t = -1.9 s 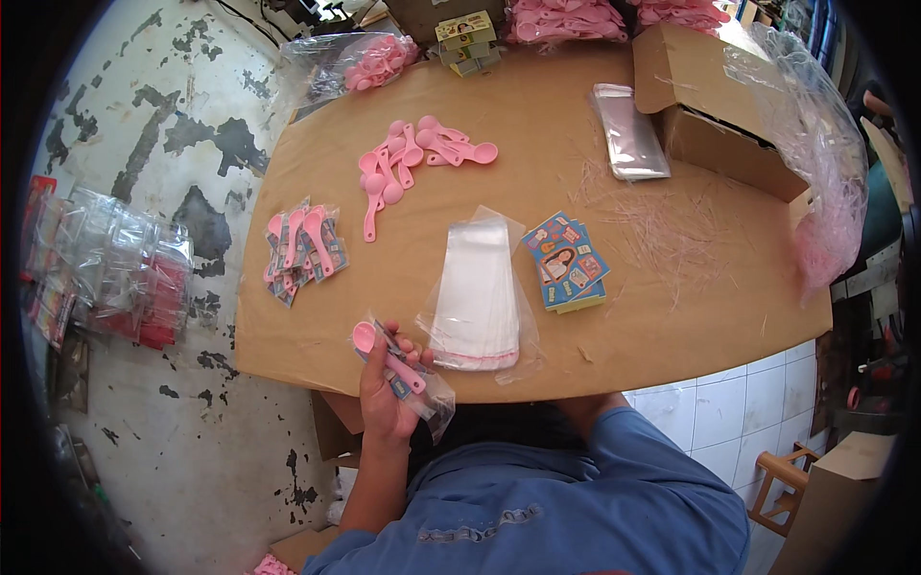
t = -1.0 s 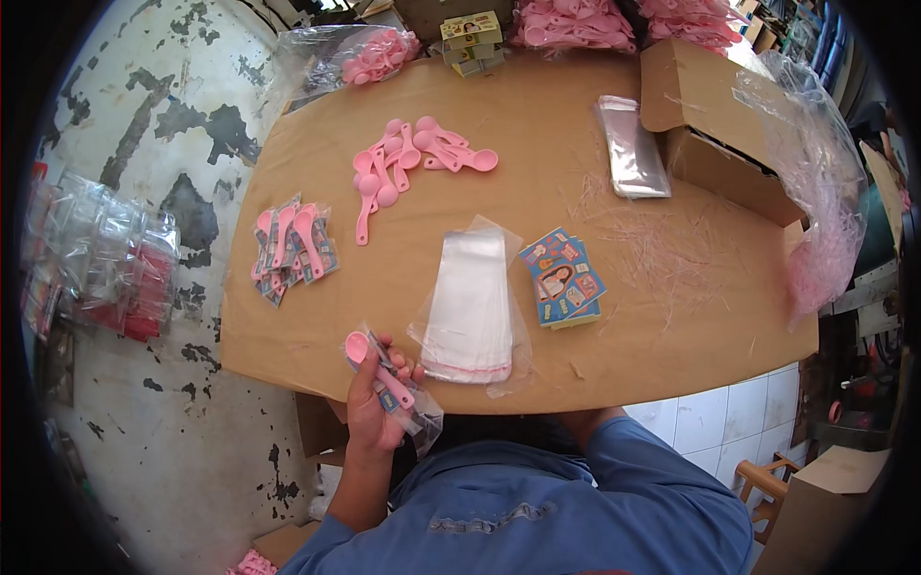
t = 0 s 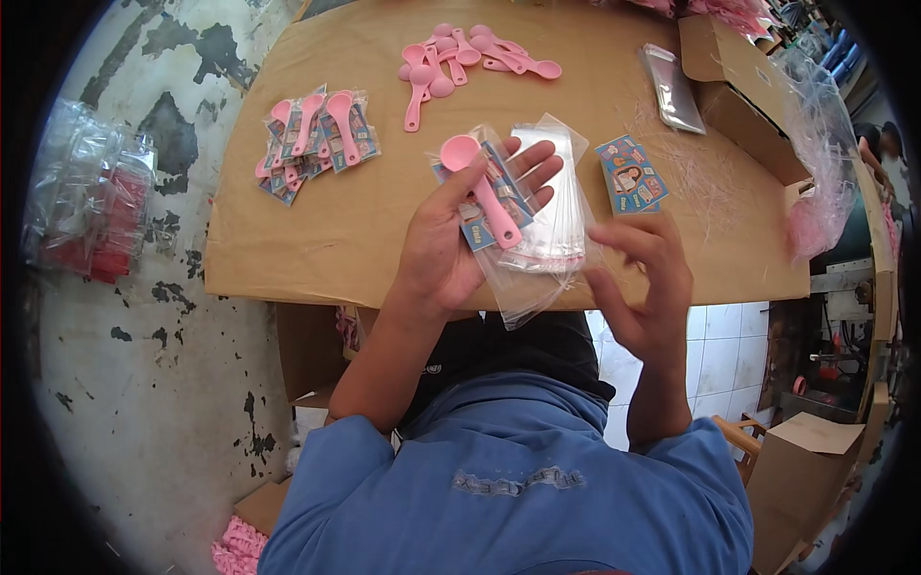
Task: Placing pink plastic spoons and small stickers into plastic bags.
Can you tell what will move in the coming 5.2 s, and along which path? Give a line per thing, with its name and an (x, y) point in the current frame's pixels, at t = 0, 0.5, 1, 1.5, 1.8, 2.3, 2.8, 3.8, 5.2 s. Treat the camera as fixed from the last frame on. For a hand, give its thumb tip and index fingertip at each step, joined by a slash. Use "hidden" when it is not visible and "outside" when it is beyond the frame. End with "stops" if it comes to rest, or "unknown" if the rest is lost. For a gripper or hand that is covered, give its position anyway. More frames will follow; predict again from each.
clear packet with pink spoon and sticker: (489, 208) (480, 192) (464, 182) (535, 233) (523, 224) (520, 246) (540, 252) (525, 237) (365, 159)
left hand: (473, 154)/(515, 140) (474, 138)/(512, 130) (449, 135)/(482, 125) (497, 161)/(543, 163) (512, 190)/(530, 157) (533, 224)/(512, 157) (548, 246)/(534, 171) (500, 210)/(508, 188) (359, 172)/(354, 143)
right hand: (593, 267)/(596, 236) (566, 276)/(546, 246) (575, 284)/(580, 268) (549, 224)/(533, 202) (535, 218)/(551, 148) (562, 181)/(569, 155) (572, 173)/(578, 158) (558, 206)/(552, 197) (557, 231)/(567, 194)

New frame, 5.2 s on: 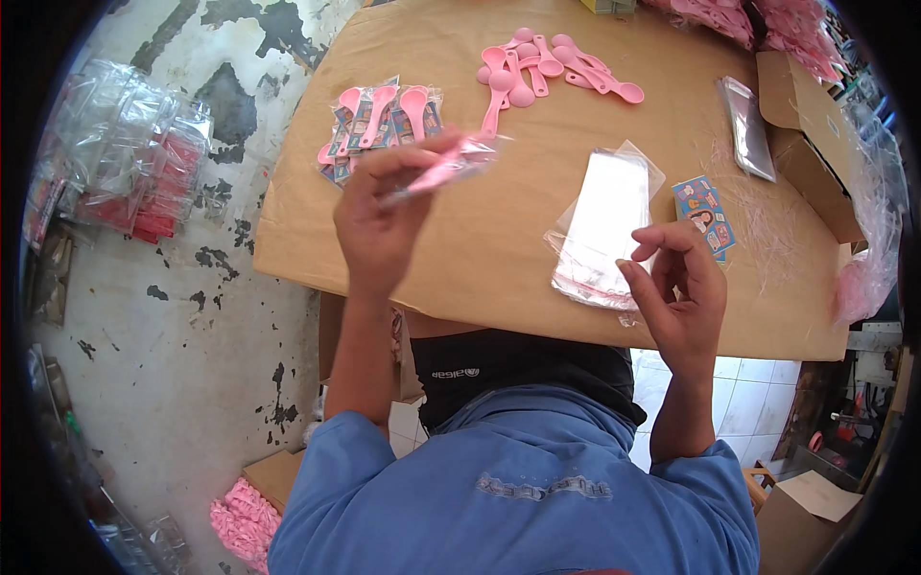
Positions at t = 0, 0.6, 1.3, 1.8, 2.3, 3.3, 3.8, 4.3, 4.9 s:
clear packet with pink spoon and sticker: (443, 170) (430, 172) (378, 153) stops
clear plastic bag: hidden (610, 230) (596, 244) (550, 236) (549, 202) (567, 208) (571, 208) (586, 209) (580, 234)
blue sticker card: hidden hidden (706, 212) (706, 212) (733, 215) (610, 250) (576, 216) (588, 216) (575, 231)
left hand: (435, 182)/(434, 152) (444, 169)/(437, 116) (517, 216)/(535, 245) (557, 234)/(570, 226) (540, 197)/(551, 182) (572, 198)/(571, 173) (580, 210)/(583, 185) (590, 209)/(590, 177) (565, 196)/(538, 124)
right hand: (625, 269)/(641, 234) (664, 268)/(670, 256) (617, 261)/(614, 246) (715, 225)/(737, 215) (749, 230)/(748, 222) (620, 262)/(618, 250) (625, 241)/(621, 228) (630, 249)/(626, 233) (605, 262)/(605, 255)

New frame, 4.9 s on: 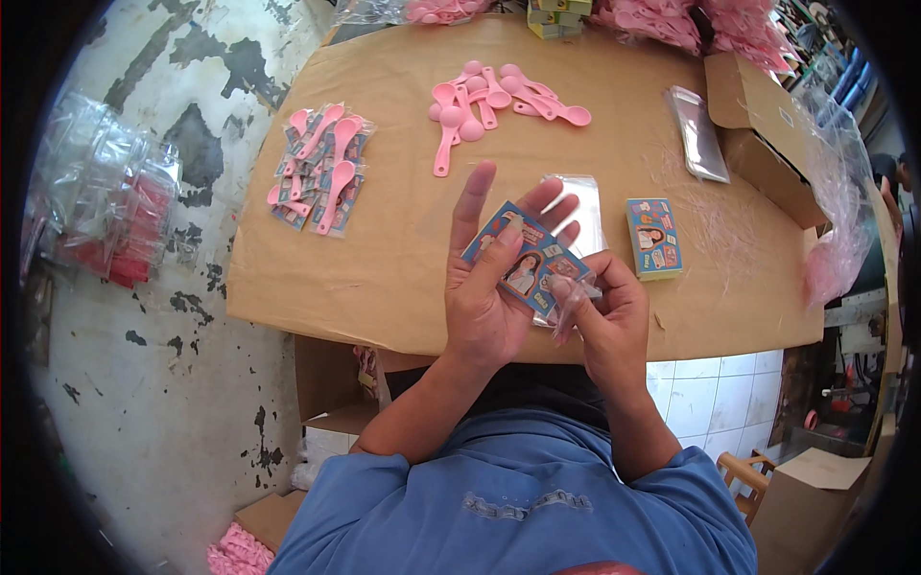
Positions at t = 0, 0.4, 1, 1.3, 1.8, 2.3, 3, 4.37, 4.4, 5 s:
clear plastic bag: (530, 262) (524, 257) (426, 257) (459, 273) (418, 252) (465, 242) (493, 256) (532, 301) (531, 301) (542, 306)
blue sticker card: (525, 259) (515, 251) (425, 259) (460, 274) (411, 252) (460, 239) (489, 251) (532, 309) (529, 308) (541, 315)
pink plastic spoon: (535, 98) (535, 98) (535, 98) (529, 96) (555, 107) (515, 268) (482, 242) (541, 281) (541, 280) hidden
left hand: (512, 227)/(483, 159) (518, 226)/(527, 172) (400, 217)/(418, 198) (444, 239)/(468, 222) (379, 222)/(400, 199) (420, 211)/(455, 181) (465, 219)/(499, 196) (542, 281)/(554, 256) (540, 282)/(553, 260) (554, 294)/(542, 225)
right hand: (558, 285)/(558, 278) (544, 274)/(564, 274) (606, 239)/(604, 226) (539, 107)/(542, 90) (591, 130)/(598, 117) (564, 301)/(558, 282) (532, 294)/(550, 259) (554, 287)/(559, 237) (557, 286)/(560, 240) (572, 251)/(577, 225)

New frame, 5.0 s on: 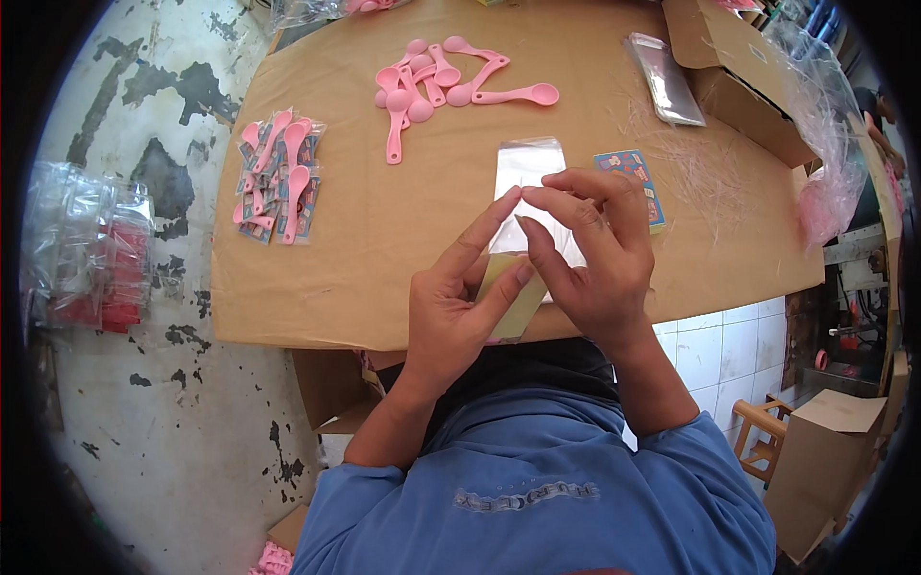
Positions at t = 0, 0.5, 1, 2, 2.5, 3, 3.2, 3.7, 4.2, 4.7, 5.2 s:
clear plastic bag: (514, 285) (523, 292) (498, 277) (499, 284) (401, 229) (338, 165) stops
blue sticker card: (514, 295) (523, 299) (498, 284) (498, 286) (390, 238) (338, 170) stops
pink plastic spoon: hidden hidden hidden hidden (405, 219) (337, 163) stops
clear plastic bag: hidden hidden hidden hidden hidden (533, 220) (531, 220) (478, 241) (473, 227) stops
blue sticker card: (633, 180) (633, 180) (633, 180) (633, 180) (633, 180) (633, 180) (633, 180) (633, 180) (652, 171) (621, 201) (515, 250)
left hand: (525, 269)/(502, 197) (531, 287)/(511, 209) (490, 256)/(491, 225) (448, 281)/(441, 263) (399, 253)/(374, 215) (359, 225)/(360, 203) (440, 235)/(454, 241) (483, 247)/(500, 243) (474, 216)/(482, 195) (455, 209)/(466, 179) (470, 214)/(478, 184)
right hand: (537, 221)/(536, 192) (571, 192)/(580, 178) (571, 233)/(560, 217) (525, 272)/(527, 262) (520, 255)/(521, 212) (541, 273)/(549, 253) (543, 256)/(552, 248) (601, 219)/(632, 199) (646, 186)/(649, 195) (650, 206)/(644, 200) (548, 252)/(540, 246)

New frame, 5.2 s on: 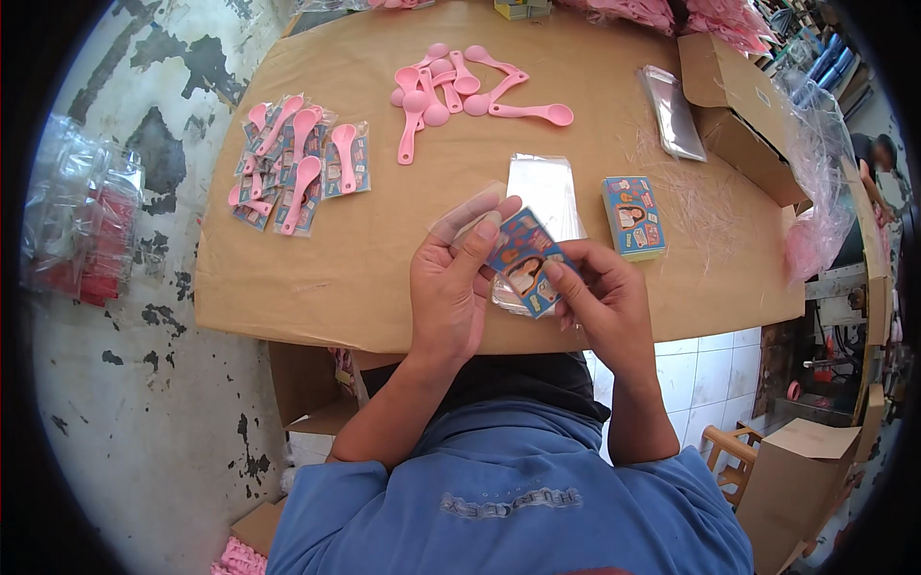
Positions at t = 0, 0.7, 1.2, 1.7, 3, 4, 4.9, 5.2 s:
clear plastic bag: (482, 230) (517, 226) (516, 268) (434, 241) (404, 235) (465, 272) (502, 279) (502, 291)
blue sticker card: (530, 262) (510, 222) (500, 256) (427, 233) (393, 230) (449, 253) (500, 288) (501, 298)
pink plastic spoon: (534, 112) (534, 112) (534, 112) (534, 112) (520, 268) (448, 240) (506, 256) hidden
left hand: (483, 223)/(490, 194) (533, 241)/(531, 203) (493, 214)/(474, 146) (413, 197)/(426, 172) (354, 200)/(369, 176) (426, 203)/(477, 183) (518, 253)/(496, 193) (517, 273)/(502, 201)
right hand: (554, 267)/(544, 260) (552, 243)/(550, 232) (525, 266)/(533, 263) (523, 283)/(522, 278) (580, 280)/(584, 273) (532, 272)/(497, 240) (551, 225)/(558, 194) (530, 222)/(529, 193)

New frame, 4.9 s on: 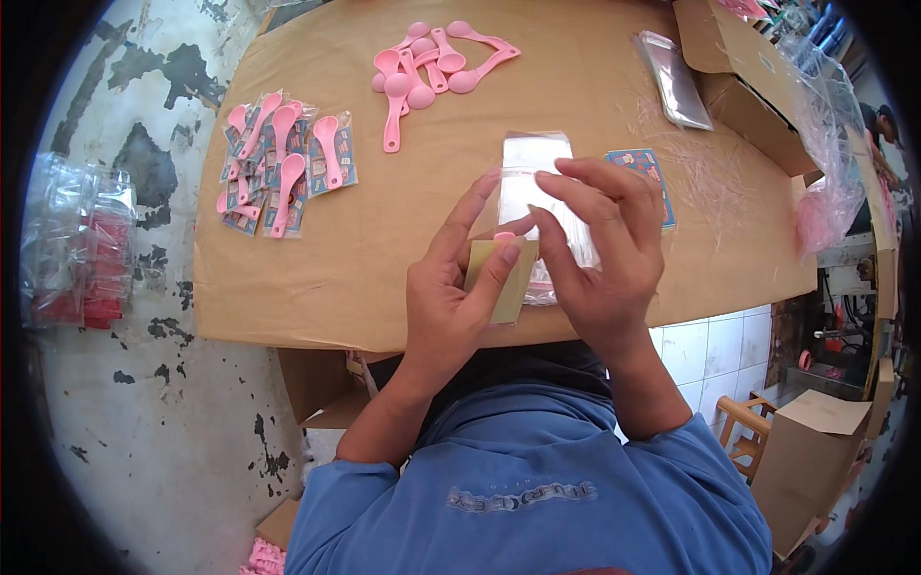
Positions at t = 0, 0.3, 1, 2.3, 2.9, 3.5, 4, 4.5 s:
clear plastic bag: (502, 270) (504, 282) (499, 260) (517, 262) (279, 155) (288, 149) stops
blue sticker card: (501, 280) (503, 291) (500, 269) (519, 266) (272, 165) (289, 154) stops
pink plastic spoon: (505, 244) hidden hidden (517, 235) (270, 155) (288, 149) stops
clear plastic bag: hidden hidden hidden hidden (540, 224) (535, 218) (507, 241) (449, 188)
left hand: (517, 243)/(490, 178) (517, 265)/(495, 187) (501, 232)/(505, 204) (503, 261)/(495, 236) (265, 203)/(242, 184) (438, 233)/(443, 224) (497, 243)/(519, 261) (477, 229)/(486, 218)
right hand: (551, 211)/(557, 177) (528, 209)/(524, 179) (651, 215)/(645, 206) (551, 241)/(571, 186) (605, 240)/(620, 235) (537, 270)/(544, 253) (530, 303)/(538, 287) (655, 192)/(668, 202)

